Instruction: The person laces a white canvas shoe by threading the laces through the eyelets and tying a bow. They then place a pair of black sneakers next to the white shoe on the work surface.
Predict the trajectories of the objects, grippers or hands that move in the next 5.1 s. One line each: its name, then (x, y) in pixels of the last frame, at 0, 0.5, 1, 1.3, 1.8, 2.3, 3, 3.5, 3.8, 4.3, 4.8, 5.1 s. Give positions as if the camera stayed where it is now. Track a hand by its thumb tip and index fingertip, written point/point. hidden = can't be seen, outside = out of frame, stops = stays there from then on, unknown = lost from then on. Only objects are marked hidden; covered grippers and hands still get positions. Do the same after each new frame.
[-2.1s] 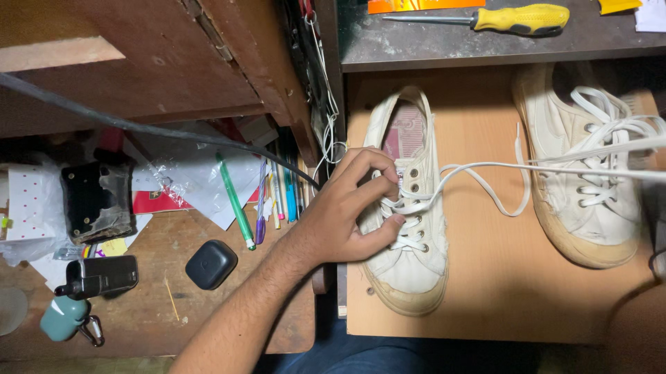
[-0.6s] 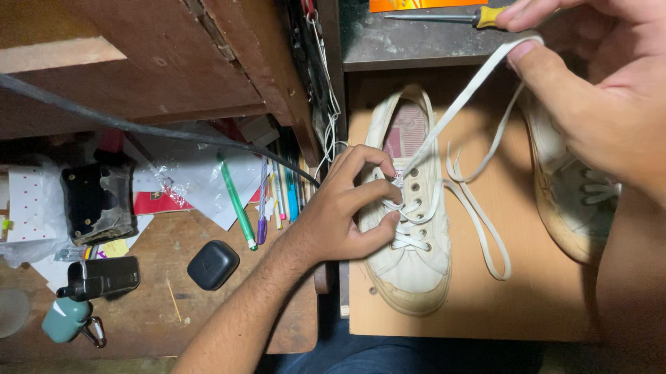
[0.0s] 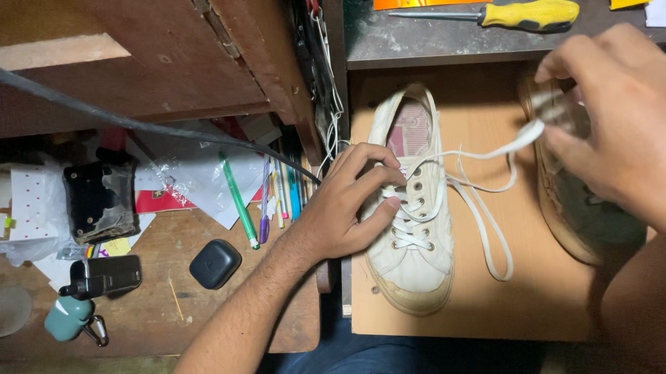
white shoelace: (447, 175) (453, 189) (454, 175) (440, 200) (438, 181) (422, 205) (423, 188) (422, 183) (415, 192) (417, 188) (412, 189) (415, 177)
left hand: (394, 202)/(398, 186) (391, 197)/(401, 186) (389, 190)/(409, 169) (386, 188)/(404, 153) (384, 190)/(402, 141) (380, 195)/(395, 180) (409, 196)/(409, 186) (402, 190)/(397, 186) (408, 198)/(403, 196) (402, 190)/(396, 189) (391, 188)/(388, 181) (374, 193)/(365, 164)
right hand: (537, 119)/(541, 78) (501, 168)/(495, 150) (510, 97)/(505, 59) (470, 201)/(461, 173) (495, 164)/(498, 135) (436, 203)/(446, 198) (458, 182)/(446, 162) (459, 178)/(448, 160) (442, 187)/(434, 173) (454, 188)/(446, 173) (453, 193)/(443, 177) (477, 180)/(462, 166)

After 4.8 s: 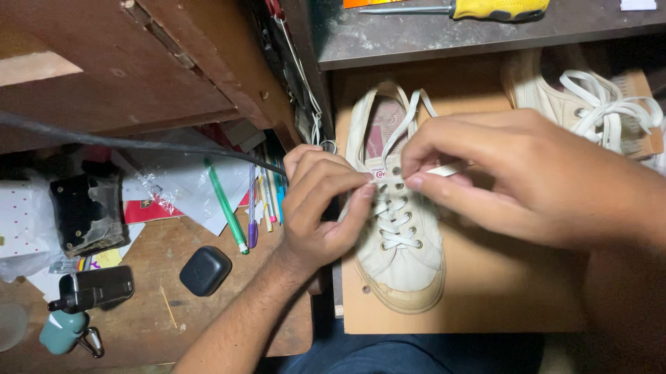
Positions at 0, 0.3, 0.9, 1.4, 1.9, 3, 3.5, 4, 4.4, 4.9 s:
white shoelace: (391, 189) (393, 176) (397, 207) (397, 194) (395, 198) (394, 188) (394, 193) (397, 201) (397, 199) (396, 208)
left hand: (371, 188)/(367, 182) (353, 195)/(343, 166) (399, 220)/(388, 208) (397, 201)/(382, 183) (397, 207)/(386, 181) (395, 199)/(395, 187) (394, 200)/(396, 190) (389, 201)/(388, 190) (384, 203)/(391, 185) (389, 194)/(389, 187)
right hand: (430, 191)/(421, 175) (454, 177)/(439, 163) (422, 195)/(409, 180) (420, 201)/(410, 185) (425, 204)/(418, 192) (401, 200)/(388, 162) (416, 196)/(400, 159) (415, 207)/(400, 166) (423, 214)/(431, 190) (424, 207)/(427, 189)

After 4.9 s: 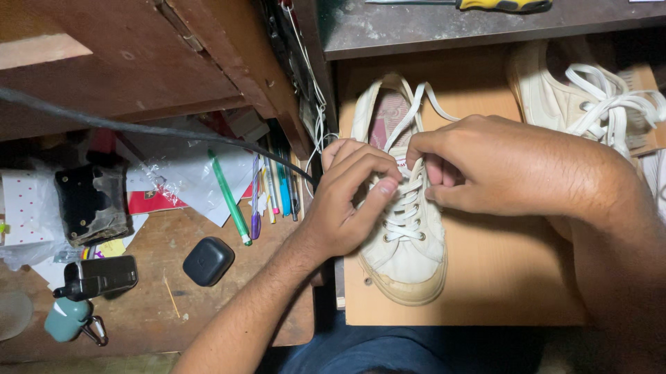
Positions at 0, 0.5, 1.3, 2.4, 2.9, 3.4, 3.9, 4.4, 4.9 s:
white shoelace: (402, 197) (396, 195) (389, 194) (407, 188) (396, 184) (384, 181) (385, 187) (400, 206) (408, 170)
left hand: (395, 182)/(395, 176) (375, 160)/(349, 151) (310, 140)/(319, 135) (396, 183)/(392, 170) (368, 164)/(365, 155) (364, 174)/(353, 159) (362, 190)/(348, 173) (350, 182)/(341, 176) (359, 172)/(369, 148)
right hand: (430, 196)/(433, 178) (429, 194)/(432, 176) (432, 191)/(436, 177) (433, 195)/(434, 177) (429, 195)/(435, 176) (395, 196)/(396, 180) (432, 203)/(415, 202) (524, 233)/(479, 235) (578, 191)/(517, 193)

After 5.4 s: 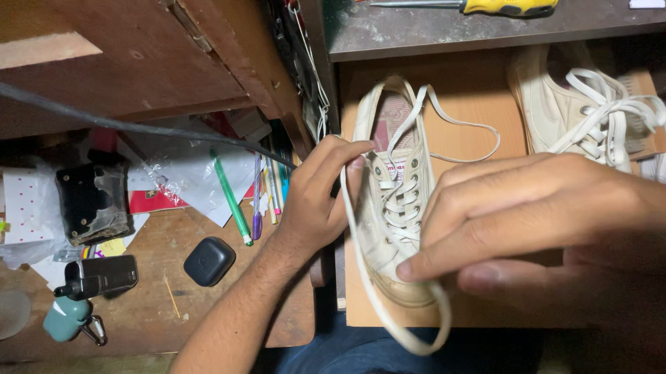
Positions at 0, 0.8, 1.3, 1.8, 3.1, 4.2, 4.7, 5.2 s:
white shoelace: (390, 208) (386, 198) (393, 195) (397, 196) (397, 187) (401, 177) (409, 171) (414, 176)
left hand: (360, 164)/(370, 145) (376, 175)/(372, 162) (366, 176)/(366, 169) (360, 167)/(366, 151) (364, 171)/(372, 155) (392, 187)/(394, 169) (387, 185)/(389, 175) (382, 179)/(389, 170)
right hand: (460, 293)/(434, 275) (387, 179)/(387, 161) (417, 178)/(396, 157) (425, 181)/(433, 168) (429, 171)/(436, 157) (439, 154)/(426, 125) (542, 101)/(537, 82) (591, 85)/(588, 70)

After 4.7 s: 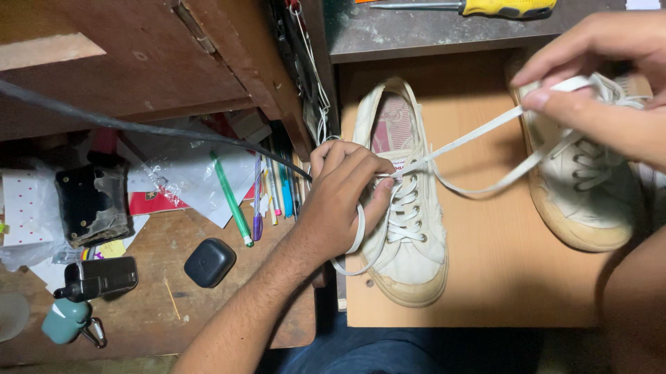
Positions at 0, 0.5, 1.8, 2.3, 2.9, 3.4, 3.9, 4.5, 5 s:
white shoelace: (411, 171) (417, 176) (402, 174) (395, 175) (402, 199) (401, 178) (399, 172) (400, 181) (400, 181)
left hand: (389, 184)/(391, 175) (385, 179)/(392, 170) (363, 170)/(373, 145) (367, 175)/(376, 168) (379, 189)/(384, 173) (385, 176)/(402, 157) (396, 179)/(406, 159) (390, 178)/(393, 167) (385, 174)/(383, 160)
right hand: (545, 101)/(539, 82) (593, 85)/(590, 71) (508, 151)/(499, 131) (437, 171)/(429, 149) (455, 169)/(436, 155) (447, 173)/(424, 164) (436, 165)/(419, 151) (434, 166)/(427, 157) (401, 162)/(416, 156)

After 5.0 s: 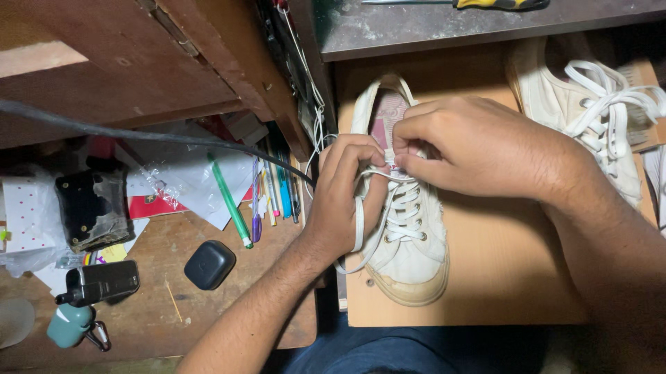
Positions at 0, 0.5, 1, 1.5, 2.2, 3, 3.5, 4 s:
left hand: (381, 174)/(378, 160) (397, 195)/(395, 160) (406, 201)/(401, 148) (395, 193)/(365, 127) (413, 215)/(398, 156) (417, 226)/(402, 158) (410, 205)/(381, 138) (415, 221)/(390, 165)
right hand: (396, 162)/(412, 155) (384, 122)/(393, 119) (408, 131)/(396, 112) (393, 176)/(389, 159) (388, 126)/(379, 105) (392, 125)/(384, 115) (399, 158)/(386, 143) (390, 129)/(384, 119)

